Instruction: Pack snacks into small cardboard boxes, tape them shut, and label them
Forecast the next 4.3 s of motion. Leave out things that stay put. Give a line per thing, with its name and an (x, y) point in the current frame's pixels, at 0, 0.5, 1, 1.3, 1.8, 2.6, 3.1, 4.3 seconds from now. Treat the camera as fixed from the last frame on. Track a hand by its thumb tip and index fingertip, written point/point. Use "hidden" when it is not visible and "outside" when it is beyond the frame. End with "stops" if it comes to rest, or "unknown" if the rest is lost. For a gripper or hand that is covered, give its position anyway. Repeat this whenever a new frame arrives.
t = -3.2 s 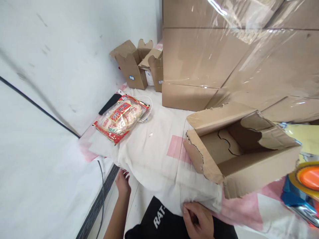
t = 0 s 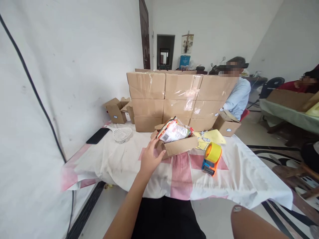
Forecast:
red and white snack bag: (175, 131) (175, 131) (170, 130) (167, 130) (169, 133) (171, 139) (169, 138) (178, 140)
small brown cardboard box: (178, 143) (177, 141) (173, 143) (172, 143) (174, 147) (177, 149) stops
left hand: (164, 150)/(159, 140) (165, 136)/(158, 130) (161, 136)/(156, 129) (155, 137)/(152, 128) (153, 140)/(151, 131) (160, 139)/(166, 137) (157, 139)/(156, 131) (167, 154)/(168, 137)

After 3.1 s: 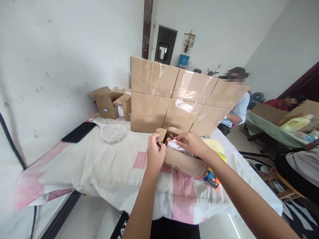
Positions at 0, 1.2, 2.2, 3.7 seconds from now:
red and white snack bag: (175, 144) (186, 148) hidden hidden
small brown cardboard box: (182, 157) (178, 156) (177, 151) (175, 151)
orange and blue tape dispenser with yellow roll: (213, 175) (213, 175) (218, 168) (213, 172)
left hand: (160, 144)/(160, 135) (173, 165)/(174, 144) (194, 162)/(195, 146) (212, 181)/(209, 175)
right hand: (177, 141)/(176, 143) (206, 143)/(201, 137) (221, 154)/(220, 149) (224, 169)/(216, 171)

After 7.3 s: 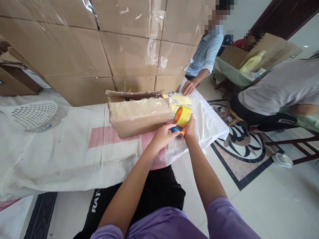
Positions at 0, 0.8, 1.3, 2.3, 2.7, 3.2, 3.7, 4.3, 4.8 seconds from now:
orange and blue tape dispenser with yellow roll: (181, 121) (179, 122) (179, 121) (180, 121) (180, 123) (177, 133) (181, 146) (175, 151) (185, 161)
left hand: (180, 133)/(179, 126) (176, 132)/(172, 132) (176, 131)/(179, 129) (179, 135)/(171, 134) (180, 137)/(175, 139) (179, 149)/(170, 150) (181, 168)/(170, 166) (167, 175)/(159, 178) (173, 212)/(167, 206)
right hand: (194, 113)/(184, 120) (190, 113)/(182, 121) (190, 113)/(183, 121) (192, 113)/(183, 121) (191, 114)/(183, 123) (182, 119)/(173, 125) (187, 133)/(177, 129) (193, 133)/(175, 131) (208, 141)/(198, 131)

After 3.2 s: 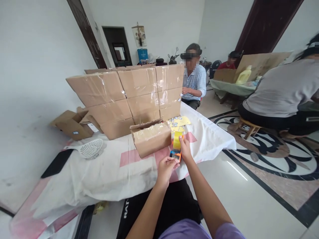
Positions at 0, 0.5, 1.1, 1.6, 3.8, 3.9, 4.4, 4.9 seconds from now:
orange and blue tape dispenser with yellow roll: (176, 145) (179, 152) (175, 157) (176, 157) (183, 197) (184, 171) (184, 133) (174, 129)
strip of clear tape: hidden hidden hidden hidden (82, 183) (89, 183) (112, 163) (135, 149)
left hand: (180, 157)/(175, 160) (183, 171)/(177, 173) (173, 179)/(170, 185) (175, 194)/(174, 199) (80, 183)/(75, 187) (84, 178)/(80, 183) (105, 159)/(104, 162) (117, 157)/(119, 160)
right hand: (179, 135)/(176, 141) (184, 144)/(178, 143) (187, 143)/(175, 145) (192, 145)/(186, 140) (192, 160)/(189, 166) (192, 149)/(188, 157) (184, 122)/(182, 127) (145, 137)/(145, 136)

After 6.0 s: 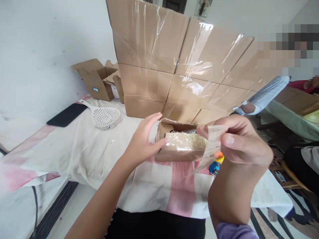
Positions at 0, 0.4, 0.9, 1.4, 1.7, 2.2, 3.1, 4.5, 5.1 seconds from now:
small brown cardboard box: (180, 143) (177, 140) (184, 143) (172, 136) (170, 134) stops
strip of clear tape: (211, 146) (196, 133) (222, 116) (166, 118) (188, 128) (165, 123) (170, 127) (169, 128) (172, 132)
left hand: (164, 137)/(164, 121) (160, 132)/(165, 127) (159, 132)/(163, 128) (150, 134)/(155, 127) (146, 132)/(152, 126) (146, 130)/(150, 124) (159, 143)/(162, 147) (168, 140)/(169, 146) (169, 142)/(165, 148)
right hand: (223, 140)/(218, 146) (206, 127)/(206, 129) (231, 109)/(230, 116) (170, 119)/(173, 122) (187, 118)/(189, 125) (168, 122)/(171, 125) (174, 118)/(178, 123) (170, 117)/(172, 121) (168, 119)/(168, 115)

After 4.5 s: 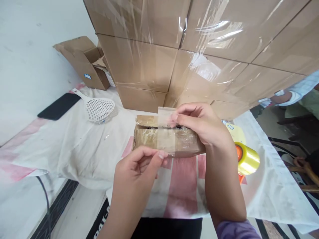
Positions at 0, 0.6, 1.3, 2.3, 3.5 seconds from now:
strip of clear tape: (166, 133) (170, 138) (168, 139) (161, 132) (162, 135)
left hand: (164, 150)/(165, 157) (165, 151)/(160, 157) (167, 154)/(166, 163) (161, 147)/(156, 166) (165, 158)/(165, 159)
right hand: (168, 117)/(171, 122) (164, 121)/(165, 113) (169, 120)/(168, 125) (168, 118)/(166, 124) (167, 117)/(164, 121)

